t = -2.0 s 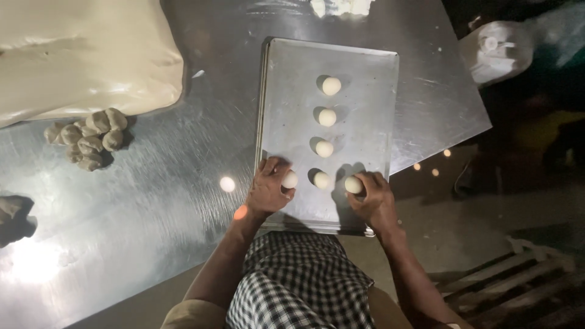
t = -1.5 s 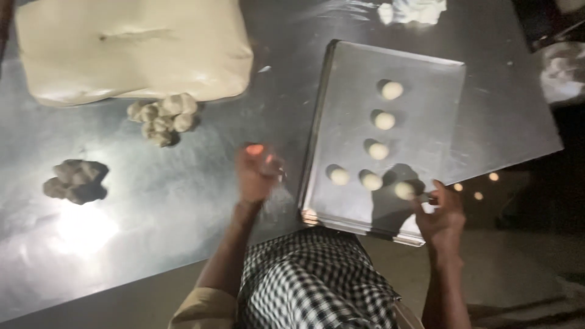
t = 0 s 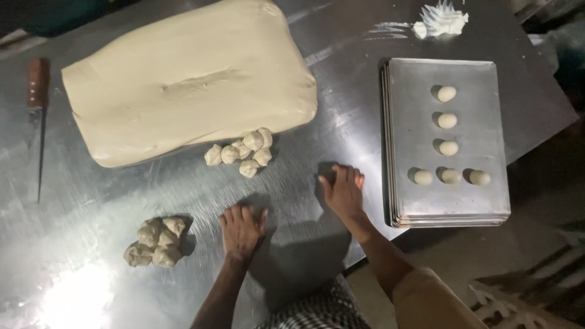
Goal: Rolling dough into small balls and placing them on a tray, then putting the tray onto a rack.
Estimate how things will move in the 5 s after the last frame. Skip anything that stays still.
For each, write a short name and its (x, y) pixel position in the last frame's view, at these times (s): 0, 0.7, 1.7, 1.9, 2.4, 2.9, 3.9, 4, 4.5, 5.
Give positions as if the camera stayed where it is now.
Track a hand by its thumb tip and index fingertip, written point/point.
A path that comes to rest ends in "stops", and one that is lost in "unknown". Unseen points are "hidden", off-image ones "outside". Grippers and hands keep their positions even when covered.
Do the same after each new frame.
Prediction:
left hand: (264, 214)/(247, 211) (233, 264)/(226, 250) (247, 246)/(242, 239) (253, 214)/(247, 210) (277, 244)/(274, 238) (256, 201)/(247, 195) (258, 194)/(250, 190) (268, 192)/(261, 188) (235, 233)/(230, 232) (272, 216)/(267, 207)
right hand: (321, 178)/(334, 166) (335, 221)/(334, 210) (335, 216)/(336, 206) (331, 184)/(333, 177) (309, 217)/(309, 208) (321, 164)/(327, 158) (313, 163)/(316, 161) (307, 162)/(311, 158) (334, 209)/(335, 196) (311, 181)/(311, 175)

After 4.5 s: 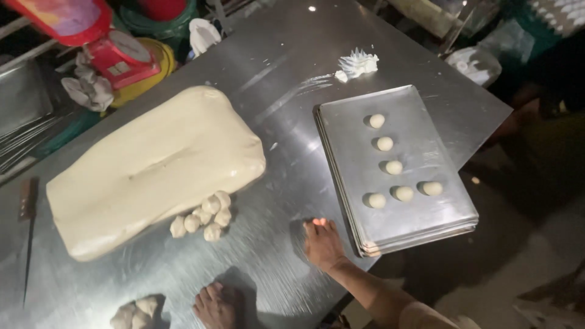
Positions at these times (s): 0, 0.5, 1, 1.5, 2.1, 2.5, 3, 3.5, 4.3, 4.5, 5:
small dough ball: hidden hidden hidden (262, 259) (371, 148) (370, 154) (367, 151) (358, 154) stops
small dough ball: hidden hidden hidden (305, 234) (423, 138) (425, 139) (421, 138) (408, 143) stops
small dough ball: hidden hidden hidden hidden hidden hidden hidden hidden (309, 245) (327, 246) hidden
left hand: (224, 289)/(218, 288) (250, 261)/(243, 253) (233, 270)/(228, 267) (260, 267)/(257, 256) (351, 169)/(351, 153) (352, 171)/(347, 157) (354, 170)/(345, 157) (271, 193)/(257, 186) (277, 276)/(274, 264) (250, 295)/(243, 286) (245, 226)/(234, 226)
right hand: (308, 239)/(306, 227) (278, 218)/(276, 212) (295, 215)/(300, 210) (303, 241)/(292, 229) (404, 157)/(403, 141) (403, 156)/(402, 144) (401, 160)/(400, 145) (438, 175)/(438, 164) (308, 244)/(304, 233) (322, 247)/(323, 236) (281, 199)/(285, 191)

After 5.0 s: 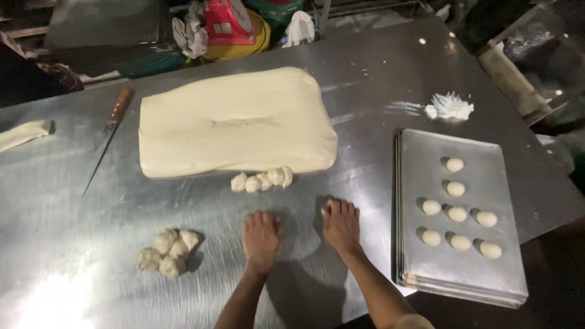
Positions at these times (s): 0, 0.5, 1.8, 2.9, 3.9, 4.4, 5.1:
left hand: (279, 221)/(267, 216) (282, 264)/(272, 256) (278, 276)/(274, 263) (260, 296)/(254, 288) (259, 297)/(252, 283) (260, 222)/(254, 216) (244, 255)/(240, 251)
right hand: (323, 211)/(329, 204) (313, 252)/(316, 248) (309, 246)/(307, 234) (316, 264)/(318, 255) (319, 259)/(319, 249) (320, 197)/(323, 193) (336, 239)/(336, 230)

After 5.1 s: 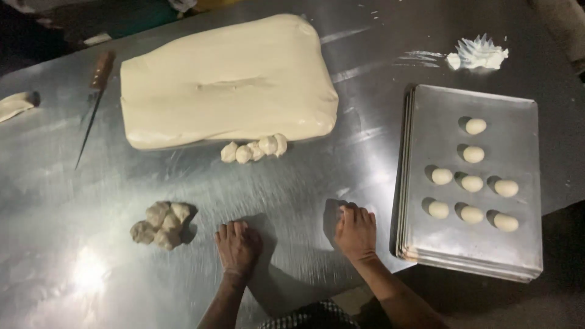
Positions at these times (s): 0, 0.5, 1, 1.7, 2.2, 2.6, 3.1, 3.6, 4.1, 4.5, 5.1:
small dough ball: hidden hidden hidden hidden hidden hidden hidden (338, 171) (436, 137) (429, 141) (431, 151)
small dough ball: hidden hidden hidden hidden hidden hidden hidden (386, 182) (481, 151) (476, 152) (485, 163)
left hand: (249, 232)/(245, 228) (292, 210)/(282, 198) (253, 227)/(249, 220) (244, 256)/(238, 243) (263, 182)/(257, 178) (241, 237)/(237, 228) (265, 183)/(256, 180) (329, 186)/(328, 172) (407, 151)/(413, 137) (402, 160)/(407, 144) (349, 149)/(341, 129)
right hand: (342, 218)/(342, 209) (324, 182)/(326, 176) (344, 206)/(346, 202) (339, 230)/(339, 225) (330, 168)/(335, 163) (343, 214)/(344, 205) (329, 167)/(334, 162) (373, 190)/(377, 176) (463, 163)/(466, 147) (459, 162)/(461, 150) (473, 184)/(495, 166)

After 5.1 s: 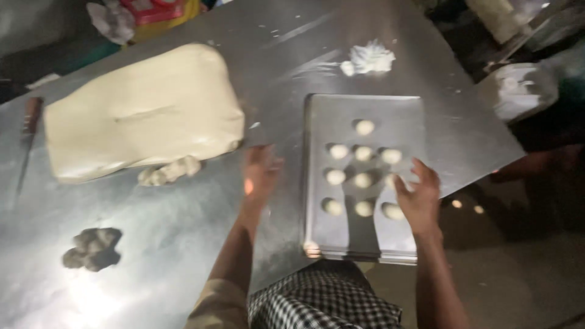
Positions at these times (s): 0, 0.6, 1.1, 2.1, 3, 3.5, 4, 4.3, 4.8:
left hand: (277, 162)/(267, 144) (189, 175)/(175, 169) (218, 270)/(216, 260) (227, 229)/(222, 223) (216, 216)/(208, 211) (188, 265)/(188, 258) (226, 219)/(221, 210) (201, 280)/(199, 273) (204, 220)/(196, 215)
right hand: (393, 180)/(411, 160) (264, 267)/(260, 254) (254, 266)/(259, 244) (241, 215)/(241, 205) (237, 200)/(237, 188) (271, 242)/(269, 229) (246, 199)/(245, 191) (269, 249)/(268, 239) (251, 195)/(255, 188)

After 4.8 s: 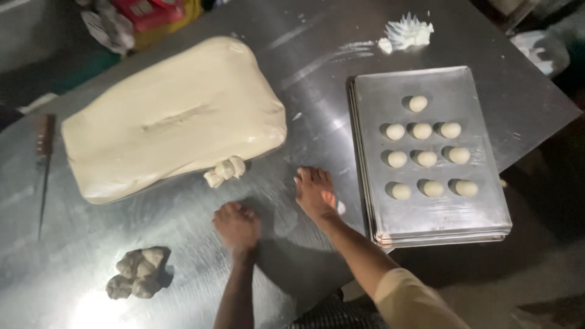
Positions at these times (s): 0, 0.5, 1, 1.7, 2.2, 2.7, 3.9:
small dough ball: hidden hidden hidden hidden (290, 192) (435, 111) hidden
left hand: (249, 212)/(240, 208) (248, 265)/(244, 261) (249, 210)/(241, 207) (240, 234)/(235, 231) (262, 207)/(257, 197) (369, 125)/(371, 108) (375, 121)/(373, 104)
right hand: (297, 179)/(301, 171) (316, 227)/(315, 215) (298, 162)/(303, 158) (327, 195)/(327, 188) (291, 193)/(287, 184) (436, 115)/(435, 98) (406, 118)/(405, 101)

